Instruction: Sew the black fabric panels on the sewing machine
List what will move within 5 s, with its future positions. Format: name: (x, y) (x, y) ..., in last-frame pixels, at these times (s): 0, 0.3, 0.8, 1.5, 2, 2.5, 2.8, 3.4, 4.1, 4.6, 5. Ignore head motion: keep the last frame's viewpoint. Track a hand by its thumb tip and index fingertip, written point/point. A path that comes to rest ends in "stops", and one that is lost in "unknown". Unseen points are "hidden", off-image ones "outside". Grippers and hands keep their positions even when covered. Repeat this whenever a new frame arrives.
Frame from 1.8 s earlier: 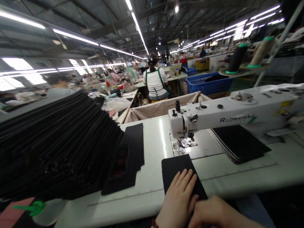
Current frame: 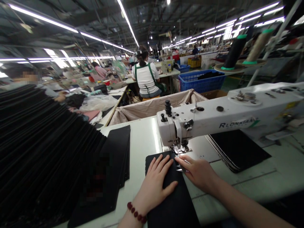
black fabric panel: (170, 195) (170, 195) (167, 184) (164, 170) (161, 153) (157, 144) (154, 139) (154, 137) (154, 139) (150, 162) (141, 227)
thread snips: (182, 170) (182, 169) (182, 169) (182, 170) (182, 169) (182, 170) (183, 170) (183, 169) (183, 170) (184, 170) (186, 183)
left hand: (174, 182)/(175, 160) (174, 181)/(175, 162) (173, 180)/(175, 163) (172, 179)/(175, 163) (171, 177)/(174, 163) (170, 175)/(173, 161) (170, 173)/(171, 157) (171, 171)/(170, 154) (172, 175)/(170, 157) (167, 170)/(163, 159) outside/(163, 212)
right hand: (186, 170)/(176, 159) (186, 170)/(177, 160) (187, 170)/(177, 159) (187, 170)/(177, 160) (187, 169)/(177, 159) (188, 170)/(177, 160) (189, 170)/(177, 160) (188, 170)/(178, 160) (190, 169)/(178, 161) (189, 169)/(179, 162) (191, 183)/(178, 175)

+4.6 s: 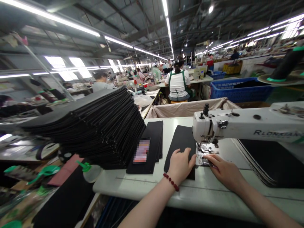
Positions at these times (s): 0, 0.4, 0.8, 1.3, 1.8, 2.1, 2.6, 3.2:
black fabric panel: (182, 148) (170, 189) (193, 191) (197, 181) (202, 182) (201, 180) (204, 181) (205, 196)
thread snips: (209, 164) (210, 173) (242, 202) outside (269, 218) (266, 213) (270, 212) (274, 216)
left hand: (196, 156)/(192, 148) (181, 220)/(187, 187) (190, 217)/(210, 195) (248, 208)/(251, 200) (247, 207)/(252, 210) (247, 204)/(252, 209) (192, 212)/(194, 194) (166, 188)/(166, 188)
right hand: (214, 165)/(205, 157) (215, 175)/(203, 165) (251, 208)/(232, 186) outside (268, 221)/outside (265, 212)/(272, 224) (262, 213)/(256, 197) (263, 215)/(253, 204)

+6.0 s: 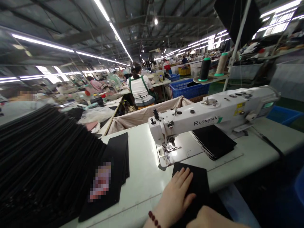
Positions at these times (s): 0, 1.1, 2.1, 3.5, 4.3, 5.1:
black fabric panel: (191, 190) (164, 184) (162, 182) (157, 160) (151, 145) (148, 139)
left hand: (190, 194)/(192, 173) (166, 172)/(166, 156) (165, 170)/(166, 156) (165, 170)/(166, 157) (164, 168)/(165, 156) unknown
right hand: (183, 223)/(178, 227) (177, 163)/(168, 156) stops

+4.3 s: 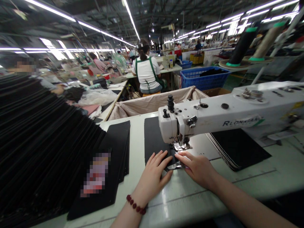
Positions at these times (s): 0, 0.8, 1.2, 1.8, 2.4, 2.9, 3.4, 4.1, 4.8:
black fabric panel: (157, 141) (154, 133) (154, 133) (154, 133) (155, 134) (151, 194) (168, 201) (171, 201) (172, 207)
thread snips: (181, 166) (182, 166) (182, 166) (183, 166) (184, 164) (186, 163) (236, 201) (266, 224) (234, 215)
right hand: (187, 167)/(176, 156) (188, 166)/(177, 156) (188, 166)/(177, 156) (187, 166)/(177, 156) (187, 166)/(178, 157) (189, 166)/(179, 157) (236, 203)/(220, 190) (257, 220)/(252, 224) (238, 222)/(240, 225)

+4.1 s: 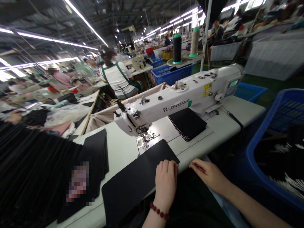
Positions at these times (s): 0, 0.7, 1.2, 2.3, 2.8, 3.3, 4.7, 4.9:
black fabric panel: (139, 177) (139, 180) (141, 178) (148, 203) outside hidden hidden hidden
thread snips: (198, 167) (184, 170) (189, 167) (186, 149) (182, 150) (179, 152) (186, 141) (187, 140)
left hand: (174, 167)/(176, 168) (174, 175)/(178, 175) (154, 205)/(153, 203) (73, 224)/(84, 202) unknown
right hand: (193, 167)/(193, 171) (185, 173)/(188, 175) (183, 172)/(181, 163) (178, 155)/(176, 153) unknown

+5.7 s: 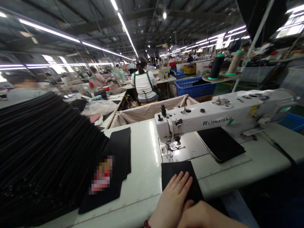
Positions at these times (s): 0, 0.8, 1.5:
black fabric panel: (181, 188) (165, 182) (166, 179)
left hand: (189, 200)/(194, 179) (169, 172)/(170, 155) (169, 172)/(170, 155)
right hand: (179, 219)/(172, 214) (179, 162)/(171, 153) (179, 163)/(172, 154)

